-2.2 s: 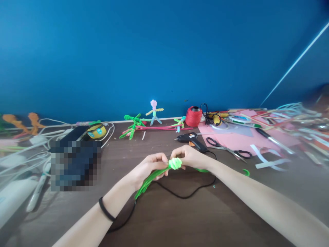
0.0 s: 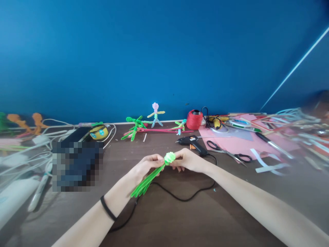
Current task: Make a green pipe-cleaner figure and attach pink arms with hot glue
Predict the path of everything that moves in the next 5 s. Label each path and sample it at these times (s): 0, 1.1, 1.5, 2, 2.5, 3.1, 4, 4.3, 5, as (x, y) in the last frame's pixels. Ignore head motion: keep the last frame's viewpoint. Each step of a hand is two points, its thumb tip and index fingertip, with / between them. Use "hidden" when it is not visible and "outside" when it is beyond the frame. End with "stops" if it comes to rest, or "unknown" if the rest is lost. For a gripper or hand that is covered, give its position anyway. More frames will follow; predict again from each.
green pipe-cleaner figure with light green head: (159, 170) (156, 165) (155, 164) (157, 169) (161, 180) (159, 169) (159, 168) (159, 175) (162, 169)
long green pipe cleaner: (177, 161) (203, 173) (164, 161) (210, 181) (170, 172) (200, 160) (177, 160) (168, 167) (168, 161)
left hand: (167, 163)/(162, 165) (160, 155)/(159, 158) (161, 154)/(156, 157) (165, 160)/(159, 163) (169, 177)/(168, 177) (164, 159)/(163, 163) (167, 160)/(163, 164) (167, 169)/(164, 172) (165, 162)/(168, 170)
right hand: (169, 165)/(170, 169) (165, 164)/(158, 163) (167, 163)/(165, 166) (170, 163)/(172, 165) (167, 167)/(169, 169) (164, 166)/(162, 169) (168, 165)/(172, 166) (169, 163)/(169, 166) (168, 156)/(170, 160)

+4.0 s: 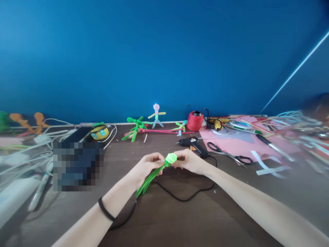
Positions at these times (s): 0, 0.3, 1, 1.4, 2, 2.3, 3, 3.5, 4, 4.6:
green pipe-cleaner figure with light green head: (160, 169) (160, 176) (163, 170) (163, 162) (163, 162) (166, 173) (161, 157) (161, 164) (164, 169) (162, 156)
long green pipe cleaner: (177, 161) (169, 168) (169, 161) (195, 154) (203, 160) (203, 161) (164, 157) (167, 161) (169, 167) (164, 159)
left hand: (168, 161)/(164, 165) (168, 170)/(165, 173) (166, 163)/(169, 171) (162, 160)/(162, 172) (166, 157)/(163, 166) (166, 173)/(164, 182) (160, 156)/(160, 164) (164, 161)/(160, 170) (166, 170)/(166, 178) (160, 155)/(158, 165)
right hand: (169, 165)/(172, 167) (170, 163)/(170, 167) (169, 157)/(171, 160) (168, 164)/(165, 167) (169, 162)/(172, 167) (169, 163)/(169, 168) (168, 161)/(166, 161) (172, 160)/(171, 168) (167, 166)/(169, 170) (170, 163)/(164, 162)

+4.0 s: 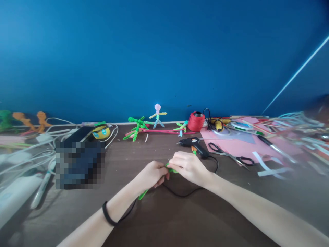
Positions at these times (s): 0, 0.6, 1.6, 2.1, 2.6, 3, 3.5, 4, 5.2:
green pipe-cleaner figure with light green head: (166, 169) (164, 157) (168, 167) (163, 156) (164, 157) (169, 173) (166, 165) (164, 156) (166, 156)
long green pipe cleaner: (171, 167) (165, 159) (171, 163) (166, 157) (168, 156) (169, 167) (169, 163) (167, 159) (168, 158)
left hand: (168, 170)/(168, 178) (162, 155)/(159, 165) (167, 170)/(165, 177) (161, 157)/(161, 164) (164, 157)/(163, 163) (167, 173)/(166, 182) (163, 165)/(164, 174) (163, 157)/(162, 165) (163, 157)/(163, 165)
right hand: (169, 166)/(170, 170) (171, 163)/(165, 162) (173, 160)/(172, 163) (170, 162)/(167, 163) (171, 161)/(168, 166) (171, 163)/(165, 164) (172, 160)/(168, 163) (171, 163)/(165, 162) (168, 164)/(165, 167)

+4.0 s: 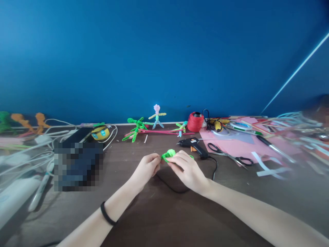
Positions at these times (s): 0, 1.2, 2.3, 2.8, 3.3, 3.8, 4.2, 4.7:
green pipe-cleaner figure with light green head: (163, 157) (165, 157) (169, 166) (168, 171) (164, 161) (162, 154) (167, 166) (164, 163)
long green pipe cleaner: (167, 160) (168, 159) (172, 165) (171, 166) (174, 168) (165, 157) (171, 163) (172, 162)
left hand: (163, 158)/(161, 166) (163, 158)/(163, 166) (167, 165)/(165, 176) (164, 172)/(163, 182) (159, 164)/(158, 171) (160, 155)/(160, 161) (165, 165)/(162, 175) (163, 163)/(163, 172)
right hand: (170, 164)/(165, 163) (168, 165)/(165, 168) (170, 167)/(168, 167) (171, 165)/(173, 166) (168, 169)/(165, 170) (169, 164)/(167, 167) (171, 159)/(172, 161) (171, 162)/(169, 166)

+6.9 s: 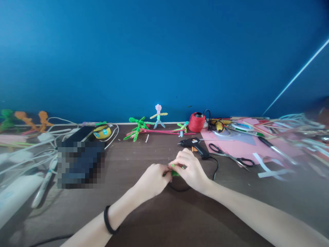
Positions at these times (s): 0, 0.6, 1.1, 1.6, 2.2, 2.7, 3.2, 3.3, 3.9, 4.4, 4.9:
green pipe-cleaner figure with light green head: (173, 172) (167, 156) (166, 155) (172, 165) (172, 163) (169, 157) (172, 158) (173, 159) (176, 174) (174, 174) (173, 168)
long green pipe cleaner: (175, 166) (168, 155) (170, 154) (175, 164) (174, 162) (171, 157) (174, 158) (175, 159) (177, 174) (175, 174) (174, 167)
left hand: (168, 174)/(171, 184) (167, 157)/(167, 164) (167, 155)/(168, 162) (170, 165)/(169, 174) (166, 165)/(165, 173) (164, 161)/(163, 168) (169, 162)/(170, 169) (170, 162)/(172, 169) (167, 175)/(169, 186) (166, 173)/(164, 183) (166, 169)/(165, 178)
right hand: (170, 165)/(170, 169) (173, 161)/(170, 162) (174, 156)/(174, 159) (177, 165)/(176, 164) (179, 150)/(173, 155) (175, 159)/(172, 158) (175, 162)/(173, 163) (177, 162)/(174, 162) (176, 168)/(175, 169) (171, 169)/(173, 169) (172, 169)/(173, 166)

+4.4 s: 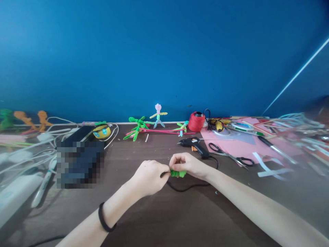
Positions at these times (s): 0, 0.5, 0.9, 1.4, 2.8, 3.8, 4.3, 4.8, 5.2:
green pipe-cleaner figure with light green head: (174, 174) (173, 168) (174, 166) (173, 169) hidden (168, 158) (172, 157) stops
long green pipe cleaner: (175, 173) (173, 166) (173, 166) (173, 169) hidden (170, 152) (174, 156) stops
left hand: (166, 172)/(164, 183) (165, 168)/(164, 177) (165, 168)/(163, 176) (165, 169)/(164, 178) (164, 168)/(164, 174) (171, 159)/(172, 161) (173, 159)/(173, 168) (172, 159)/(173, 169) (174, 162)/(176, 167)
right hand: (171, 169)/(172, 169) (172, 169)/(172, 165) (172, 171)/(170, 170) (173, 172)/(170, 172) (172, 167)/(170, 169) (174, 156)/(170, 158) (179, 154)/(172, 149) (174, 154)/(174, 150) (176, 151)/(170, 142)

